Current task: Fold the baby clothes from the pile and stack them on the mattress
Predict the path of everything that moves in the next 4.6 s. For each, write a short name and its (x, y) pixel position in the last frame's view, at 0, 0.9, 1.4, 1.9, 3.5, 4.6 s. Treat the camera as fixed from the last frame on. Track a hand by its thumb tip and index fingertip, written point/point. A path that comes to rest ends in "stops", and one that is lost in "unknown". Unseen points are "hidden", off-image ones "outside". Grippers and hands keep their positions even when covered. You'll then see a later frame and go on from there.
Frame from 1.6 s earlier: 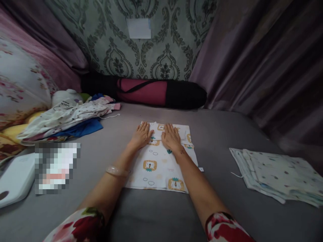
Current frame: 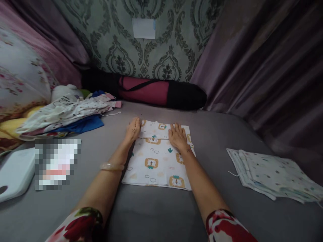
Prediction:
white baby shirt with orange lion print: (159, 154) (159, 154) (159, 154) (159, 154) (159, 154) (166, 156)
left hand: (138, 119)/(141, 119) (130, 117)/(136, 118) (131, 117)/(136, 119) (139, 119)/(141, 118) (137, 143)/(131, 135) (133, 176)/(137, 168)
right hand: (170, 131)/(172, 125) (152, 128)/(155, 122) (138, 126)/(142, 120) (144, 124)/(146, 115) (203, 164)/(199, 163) (202, 187)/(194, 182)

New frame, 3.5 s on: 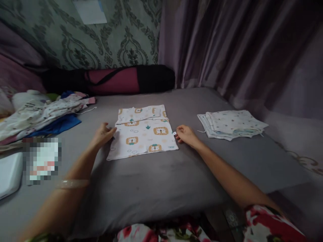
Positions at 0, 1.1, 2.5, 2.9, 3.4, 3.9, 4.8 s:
white baby shirt with orange lion print: (143, 132) (143, 131) (143, 125) (144, 123) (145, 123) (143, 123) (142, 123)
left hand: (117, 128)/(111, 123) (116, 151)/(120, 146) (117, 121)/(118, 121) (118, 116)/(119, 116) (119, 116)/(120, 116) (116, 129)/(113, 134) (135, 128)/(136, 126)
right hand: (177, 130)/(175, 130) (174, 145)/(168, 143) (167, 113)/(166, 113) (165, 110)/(165, 109) (165, 110)/(166, 111) (170, 117)/(170, 119) (151, 123)/(146, 119)

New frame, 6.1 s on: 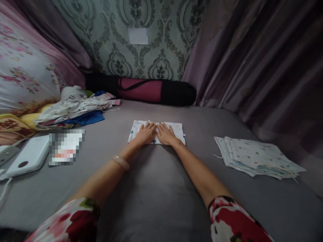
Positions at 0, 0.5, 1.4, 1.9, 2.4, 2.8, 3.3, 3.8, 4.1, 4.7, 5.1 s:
left hand: (156, 131)/(156, 124) (153, 130)/(151, 123) (140, 129)/(138, 122) (140, 130)/(140, 126) (126, 120)/(127, 118) (123, 120)/(126, 119) (132, 123)/(132, 121) (134, 125)/(134, 123) (134, 126)/(133, 124) (143, 128)/(141, 122) (157, 131)/(154, 124)
right hand: (158, 132)/(158, 125) (162, 131)/(163, 124) (166, 129)/(168, 122) (152, 128)/(156, 121) (141, 129)/(146, 121) (130, 127)/(135, 120) (143, 125)/(144, 119) (173, 136)/(175, 129) (173, 136)/(175, 129) (164, 131)/(166, 126) (161, 131)/(161, 125)

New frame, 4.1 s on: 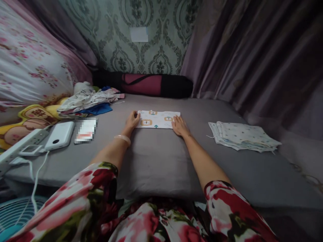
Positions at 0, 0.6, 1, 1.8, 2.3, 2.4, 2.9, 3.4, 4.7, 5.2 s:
white baby shirt with orange lion print: (157, 120) (157, 120) (157, 120) (157, 120) (159, 120) (159, 119) (163, 101) (163, 125) stops
left hand: (139, 114)/(138, 113) (147, 115)/(145, 111) (159, 119)/(156, 113) (148, 113)/(148, 113) (146, 113)/(146, 113) (146, 111)/(146, 111) (146, 96)/(146, 97) (141, 134)/(147, 134) (160, 126)/(157, 120) (156, 126)/(150, 120)
right hand: (173, 122)/(174, 117) (165, 117)/(166, 114) (162, 118)/(162, 113) (171, 114)/(171, 114) (173, 114)/(171, 114) (174, 113)/(172, 113) (183, 100)/(180, 99) (185, 134)/(179, 135) (166, 126)/(166, 120) (171, 126)/(173, 121)

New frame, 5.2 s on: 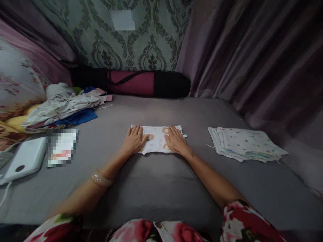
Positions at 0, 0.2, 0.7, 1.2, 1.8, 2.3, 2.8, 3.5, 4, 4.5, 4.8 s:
white baby shirt with orange lion print: (156, 140) (156, 140) (156, 140) (156, 140) (156, 140) (156, 140) (156, 140) (155, 141) (155, 140) (200, 131) (238, 134)
left hand: (148, 136)/(142, 128) (147, 136)/(141, 128) (141, 135)/(137, 128) (156, 140)/(155, 131) (152, 139)/(150, 131) (145, 135)/(142, 128) (137, 134)/(133, 127) (132, 137)/(128, 141) unknown
right hand: (165, 136)/(168, 128) (166, 136)/(169, 129) (172, 135)/(176, 128) (159, 138)/(161, 129) (155, 139)/(155, 130) (165, 135)/(166, 127) (175, 136)/(176, 128) (182, 137)/(183, 142) (180, 141)/(180, 143) (235, 133)/(232, 134) (281, 135)/(275, 135)

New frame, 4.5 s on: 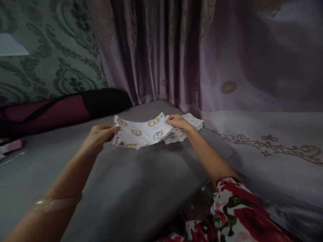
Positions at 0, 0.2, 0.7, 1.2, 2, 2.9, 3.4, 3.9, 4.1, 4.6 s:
white baby shirt with orange lion print: (141, 132) (171, 121) (183, 119) (181, 123) (173, 125) stops
left hand: (120, 128)/(119, 131) (153, 118)/(151, 121) (169, 119)/(167, 122) unknown
right hand: (166, 122)/(166, 123) (191, 111)/(189, 112) (202, 110)/(201, 111) (201, 114)/(200, 114) (187, 115)/(188, 114) unknown

